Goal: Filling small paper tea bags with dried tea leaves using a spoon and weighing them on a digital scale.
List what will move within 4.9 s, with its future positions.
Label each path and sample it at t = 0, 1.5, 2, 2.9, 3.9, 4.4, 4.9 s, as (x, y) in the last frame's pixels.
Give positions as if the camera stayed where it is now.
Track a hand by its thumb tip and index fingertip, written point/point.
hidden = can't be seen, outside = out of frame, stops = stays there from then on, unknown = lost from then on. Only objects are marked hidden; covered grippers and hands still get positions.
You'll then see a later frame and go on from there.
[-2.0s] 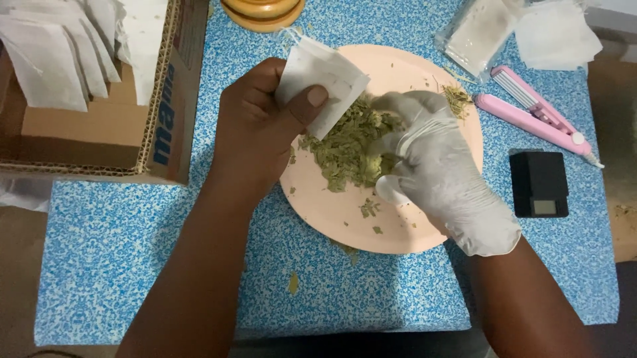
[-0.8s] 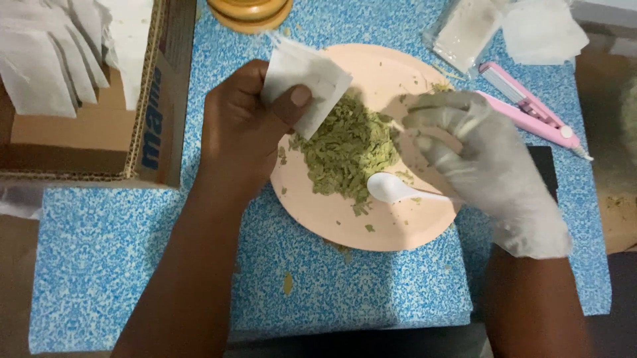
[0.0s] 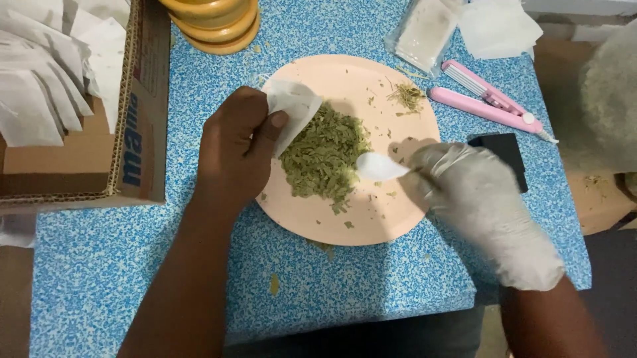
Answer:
white paper tea bag: (293, 111) (301, 117) (304, 119) (323, 149) (314, 149) (316, 144) (320, 131)
white plastic spoon: (398, 170) (374, 162) (387, 153) (384, 130) (357, 131) (360, 125) (366, 95)
left hand: (278, 113)/(255, 138) (283, 121)/(281, 112) (288, 116)/(284, 107) (310, 140)/(316, 131) (327, 173)/(320, 116) (327, 170)/(317, 112) (320, 157)/(303, 77)
right hand: (410, 178)/(408, 168) (387, 165)/(379, 157) (398, 158)/(392, 146) (403, 137)/(391, 116) (440, 84)/(439, 126) (432, 99)/(444, 137) (428, 64)/(443, 78)

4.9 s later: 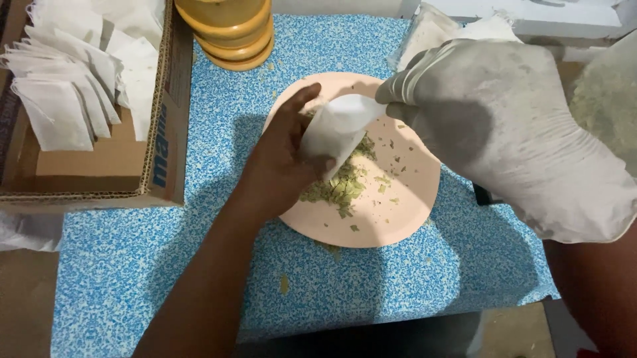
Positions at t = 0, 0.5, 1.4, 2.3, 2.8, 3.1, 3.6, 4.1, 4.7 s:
white paper tea bag: (330, 139) (298, 109) (329, 122) (335, 123) (339, 124) (334, 131) (327, 128) (333, 128) (335, 130)
white plastic spoon: (372, 107) (399, 138) (363, 164) stops
left hand: (331, 162)/(316, 91) (294, 121)/(291, 104) (320, 150)/(321, 95) (311, 128)/(313, 116) (311, 129)/(314, 118) (315, 132)/(317, 126) (325, 143)/(317, 121) (331, 148)/(325, 127) (275, 111)/(277, 86)
right hand: (428, 81)/(441, 93) (414, 145)/(407, 140) (337, 126)/(346, 114) (344, 129)/(348, 123) (341, 125)/(345, 117) (344, 128)/(347, 119) (341, 131)/(343, 123) (353, 127)/(355, 119) (353, 128)/(356, 119)

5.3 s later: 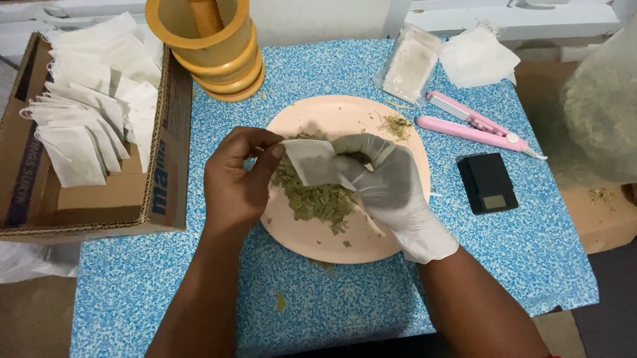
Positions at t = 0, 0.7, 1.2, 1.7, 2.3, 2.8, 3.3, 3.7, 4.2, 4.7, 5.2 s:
white paper tea bag: (313, 161) (314, 160) (309, 164) (302, 162) (302, 157) (310, 151) (312, 150) (308, 152) (305, 156) (300, 160) (299, 151)
left hand: (274, 145)/(278, 136) (271, 143)/(285, 138) (288, 157)/(280, 148) (301, 160)/(286, 134) (312, 167)/(292, 134) (264, 141)/(281, 128) (274, 146)/(280, 139) (297, 156)/(294, 152) (287, 151)/(292, 156) (297, 159)/(274, 120) (306, 160)/(282, 123)
right hand: (328, 160)/(329, 151) (330, 154)/(330, 146) (325, 158)/(326, 151) (314, 161)/(317, 150) (318, 164)/(324, 147) (323, 156)/(329, 143) (324, 153)/(330, 140) (320, 158)/(324, 145) (319, 160)/(321, 148) (316, 163)/(320, 149) (311, 166)/(319, 146)

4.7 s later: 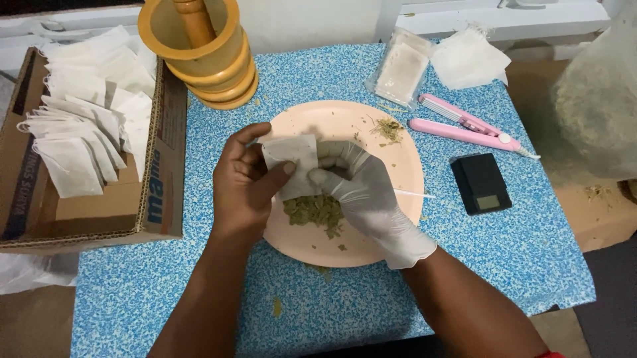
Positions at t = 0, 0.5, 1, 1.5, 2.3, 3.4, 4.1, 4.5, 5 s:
white paper tea bag: (293, 166) (291, 157) (301, 147) (299, 151) (295, 146) (306, 157) stops
left hand: (289, 165)/(265, 127) (298, 166)/(274, 129) (291, 164)/(286, 140) (299, 170)/(292, 146) (296, 169)/(285, 148) (305, 179)/(294, 151) stops
right hand: (308, 168)/(312, 155) (303, 171)/(311, 151) (316, 166)/(325, 142) (341, 156)/(346, 134) (515, 205)/(500, 193) (533, 204)/(525, 186) (525, 200)/(513, 183) (528, 170)/(521, 155) (523, 170)/(515, 156)

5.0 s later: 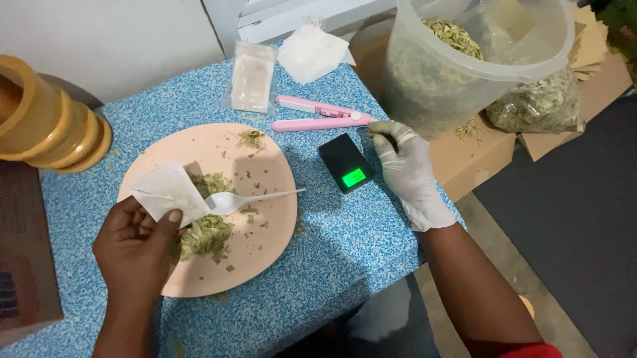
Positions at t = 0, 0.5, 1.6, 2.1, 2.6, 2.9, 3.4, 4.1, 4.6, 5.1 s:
white paper tea bag: (170, 194) (226, 165) (344, 136) (343, 143) (346, 148) stops
left hand: (175, 215)/(155, 191) (230, 187)/(210, 163) (318, 148)/(310, 130) (244, 177)/(231, 150) (202, 186)/(189, 165) (197, 190)/(187, 169) (200, 190)/(190, 173) stops
right hand: (379, 138)/(369, 128) (379, 135)/(375, 123) (359, 148)/(362, 122) (361, 151)/(360, 128) (370, 141)/(370, 128) stops

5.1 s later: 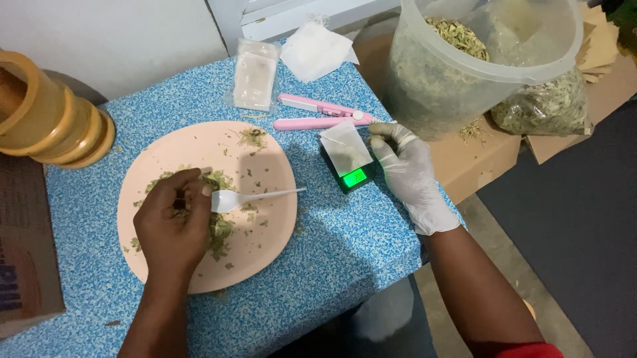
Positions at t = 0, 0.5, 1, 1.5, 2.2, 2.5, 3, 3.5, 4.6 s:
white paper tea bag: (345, 147) (345, 147) (345, 147) (345, 147) (342, 143) (299, 144) (175, 168) (102, 173) (170, 191)
white plastic spoon: (248, 197) (248, 197) (248, 197) (248, 197) (248, 197) (248, 197) (248, 197) (247, 196) (210, 139)
left hand: (199, 187)/(193, 171) (202, 186)/(196, 172) (202, 187)/(195, 172) (203, 186)/(195, 173) (199, 186)/(193, 171) (197, 186)/(191, 163) (185, 181)/(178, 163) (96, 171)/(96, 160) (152, 183)/(163, 184)
right hand: (373, 139)/(371, 130) (372, 139)/(370, 130) (372, 140)/(371, 130) (370, 139)/(368, 128) (353, 132)/(350, 114) (315, 131)/(318, 111) (185, 160)/(185, 143) (242, 205)/(250, 188) (199, 122)/(222, 130)

